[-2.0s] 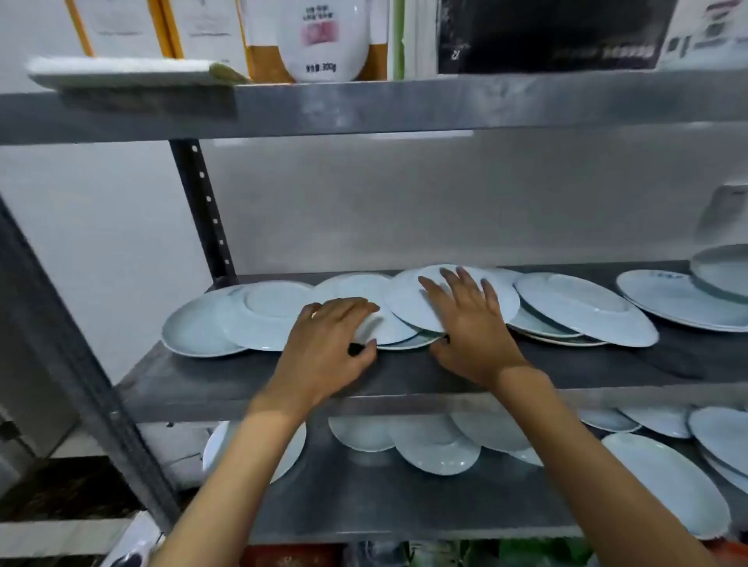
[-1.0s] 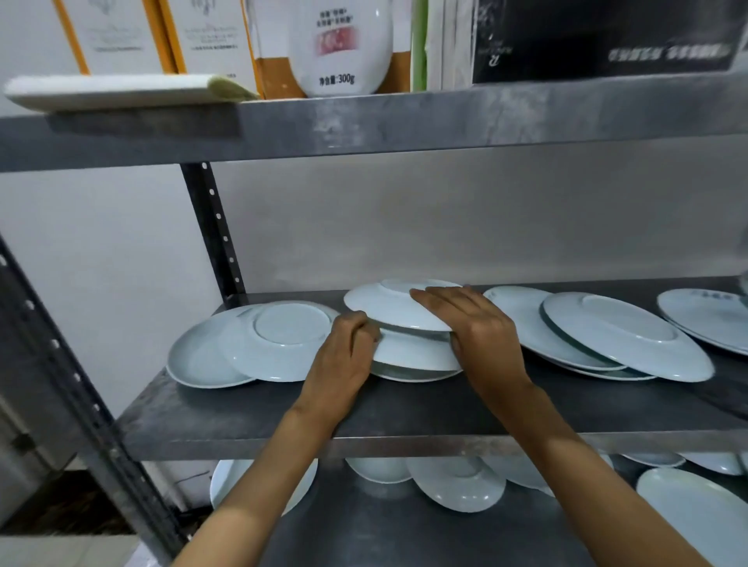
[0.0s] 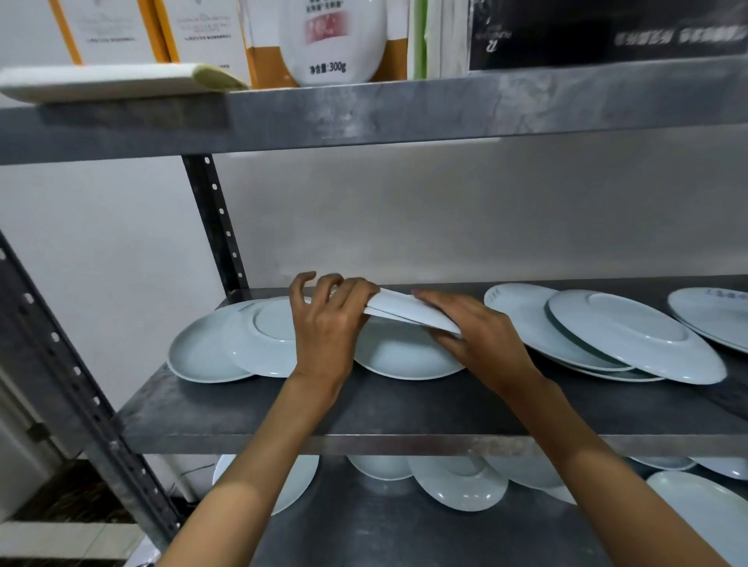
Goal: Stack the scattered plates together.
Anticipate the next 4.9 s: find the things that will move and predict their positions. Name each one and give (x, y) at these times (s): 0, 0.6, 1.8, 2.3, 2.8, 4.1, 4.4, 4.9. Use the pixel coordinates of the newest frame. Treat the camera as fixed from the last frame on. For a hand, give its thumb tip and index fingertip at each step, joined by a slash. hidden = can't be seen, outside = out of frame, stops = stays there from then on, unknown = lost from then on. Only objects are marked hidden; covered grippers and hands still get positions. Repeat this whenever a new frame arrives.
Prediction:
white oval plate: (403, 306) (411, 320) hidden hidden hidden hidden hidden hidden
white oval plate with lettering: (388, 313) (410, 315) (390, 342) (390, 342) hidden hidden hidden hidden
white oval plate: (271, 336) (271, 336) (254, 317) (381, 279) (412, 325) hidden hidden hidden
white oval plate with lettering: (210, 346) (210, 346) (210, 346) (210, 346) (210, 346) (409, 315) (421, 320) (434, 324)
left hand: (355, 295)/(366, 287) (365, 283)/(346, 268) (208, 301)/(221, 288) (360, 296)/(341, 258) (364, 336)/(374, 306) (419, 346)/(423, 338) (422, 352)/(424, 350) (547, 361)/(566, 334)
right hand: (425, 330)/(420, 292) (459, 292)/(465, 278) (306, 358)/(281, 306) (429, 283)/(454, 250) (454, 341)/(475, 316) (439, 359)/(429, 353) (427, 362)/(425, 356) (592, 357)/(619, 317)

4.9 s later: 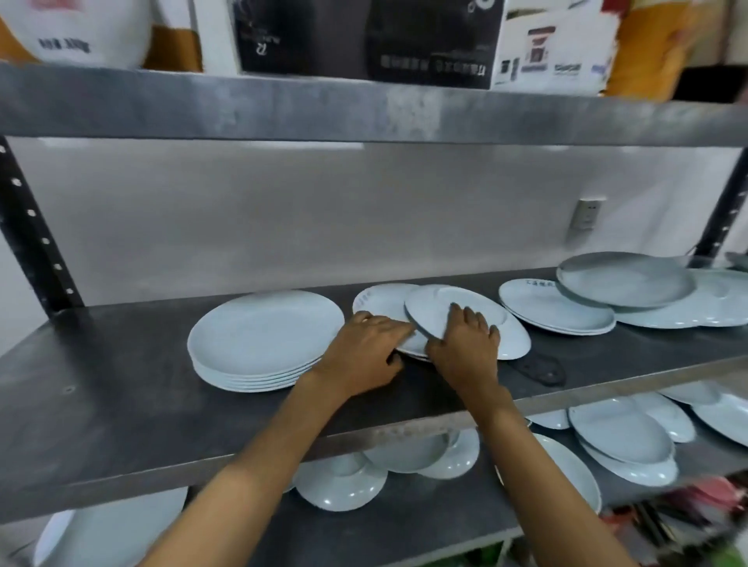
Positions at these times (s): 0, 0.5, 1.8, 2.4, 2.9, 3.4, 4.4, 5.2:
white oval plate with lettering: (467, 318) (446, 272) (380, 273) (264, 319) (280, 316) stops
pair of white oval plates: (395, 307) (422, 319) (386, 316) (282, 366) hidden hidden hidden hidden
large white oval plate: (625, 279) (625, 279) (625, 279) (625, 279) (625, 279) (642, 274) (577, 286) (496, 295)
pair of white oval plates with lettering: (554, 306) (554, 306) (554, 306) (554, 306) (554, 306) (553, 301) (564, 328) (527, 316)
left hand: (395, 354)/(411, 327) (422, 358)/(431, 340) (347, 325)/(366, 308) (267, 340)/(260, 353) (485, 321)/(500, 299) (561, 329)/(571, 313) (529, 314)/(527, 292) (432, 322)/(405, 292)
right hand: (436, 345)/(456, 308) (466, 289)/(455, 259) (433, 295)/(432, 270) (315, 324)/(330, 304) (507, 335)/(502, 314) (613, 311)/(602, 290) (560, 332)/(550, 326) (481, 338)/(458, 338)

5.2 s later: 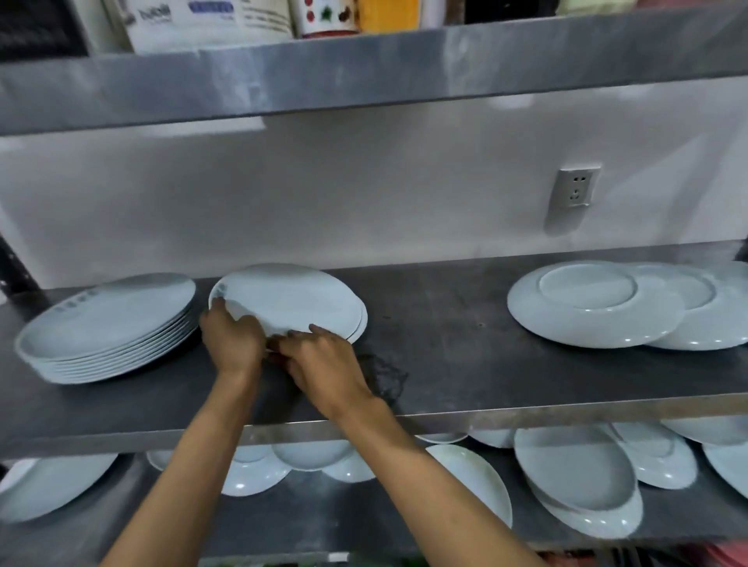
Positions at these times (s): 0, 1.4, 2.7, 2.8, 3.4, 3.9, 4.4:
large white oval plate: (286, 302) (438, 293) (454, 309) stops
pair of white oval plates with lettering: (351, 325) (312, 321) stops
white oval plate with lettering: (594, 304) (594, 304) (594, 304) (586, 297) (596, 258) (430, 282) (438, 339)
left hand: (243, 326)/(237, 291) (382, 323)/(382, 310) (508, 327)/(512, 285) (527, 326)/(543, 278) (543, 285)/(554, 225) (374, 276)/(366, 270) (399, 291)/(399, 268)
right hand: (283, 349)/(266, 346) (424, 337)/(411, 324) (570, 341)/(538, 286) (573, 336)/(549, 281) (608, 279)/(575, 235) (485, 277)/(479, 258) (569, 308)/(579, 258)

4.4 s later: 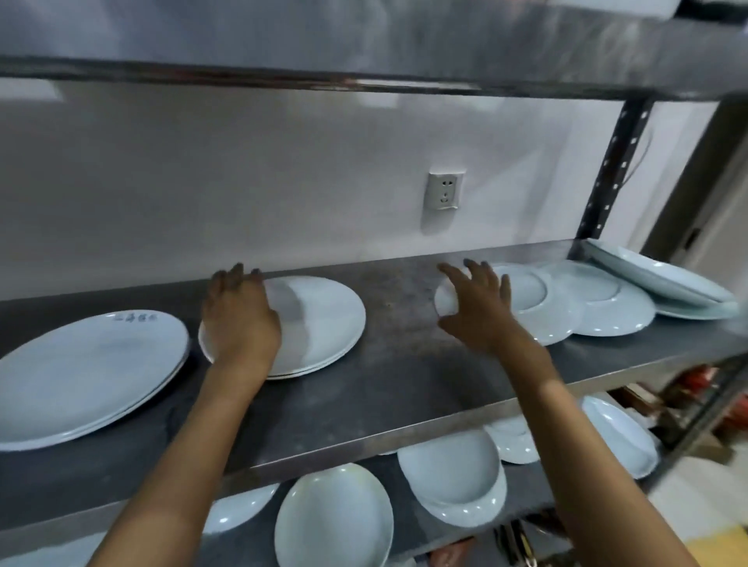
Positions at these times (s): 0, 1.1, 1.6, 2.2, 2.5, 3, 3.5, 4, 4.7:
white oval plate with lettering: (514, 302) (300, 269) (302, 315) (292, 321) (292, 321) (292, 321) (292, 321) hidden hidden
pair of white oval plates: (658, 272) (658, 272) (658, 272) (658, 272) (738, 259) (724, 259) (449, 255) (323, 309) (338, 348)
left hand: (252, 311)/(253, 282) (242, 235)/(235, 242) (229, 312)/(234, 290) (386, 279)/(407, 251) (580, 292)/(579, 245) (592, 274)/(575, 275) (359, 280)/(331, 271) (273, 327)/(253, 323) (461, 285)/(458, 236)
right hand: (434, 316)/(442, 264) (352, 209)/(352, 198) (354, 294)/(347, 284) (486, 284)/(486, 261) (631, 281)/(651, 252) (654, 310)/(637, 283) (453, 311)/(412, 289) (316, 358)/(315, 348) (470, 302)/(460, 291)

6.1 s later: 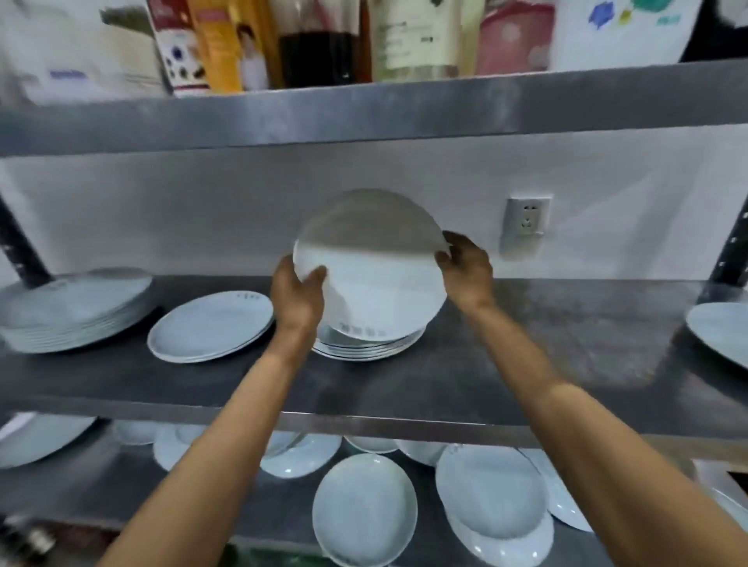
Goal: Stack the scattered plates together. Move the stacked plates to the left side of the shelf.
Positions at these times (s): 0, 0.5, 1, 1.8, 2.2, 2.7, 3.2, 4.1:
white oval plate with lettering: (76, 299) (76, 299) (76, 299) (76, 299) (52, 301) (88, 276) (303, 297) (383, 312)
white oval plate with lettering: (372, 265) (365, 305) (356, 310) (356, 310) (356, 310) (356, 310) hidden hidden
left hand: (320, 266)/(313, 254) (306, 309)/(299, 295) (66, 338)/(64, 301) outside/(8, 329) outside (40, 314)/(37, 308) (287, 323)/(277, 326) (723, 392)/(741, 389)
right hand: (442, 255)/(436, 238) (415, 296)/(406, 283) (89, 356)/(73, 322) outside/(17, 328) outside/(1, 325) (44, 318)/(67, 306) (298, 330)/(308, 326) (744, 436)/outside

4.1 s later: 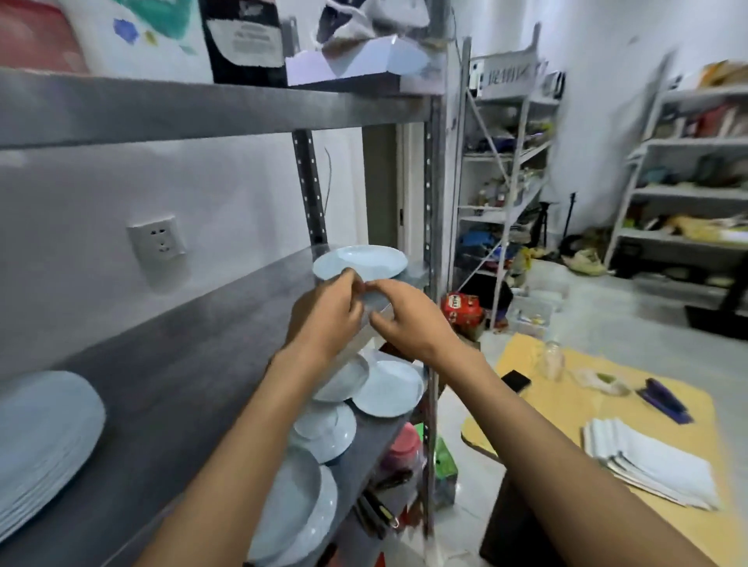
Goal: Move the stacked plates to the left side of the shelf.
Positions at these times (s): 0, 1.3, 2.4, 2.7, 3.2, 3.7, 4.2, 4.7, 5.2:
white oval plate with lettering: (360, 262) (126, 303) outside stops
left hand: (355, 297)/(360, 291) (157, 351)/(150, 353) unknown
right hand: (374, 314)/(362, 285) (186, 327)/(194, 332) unknown

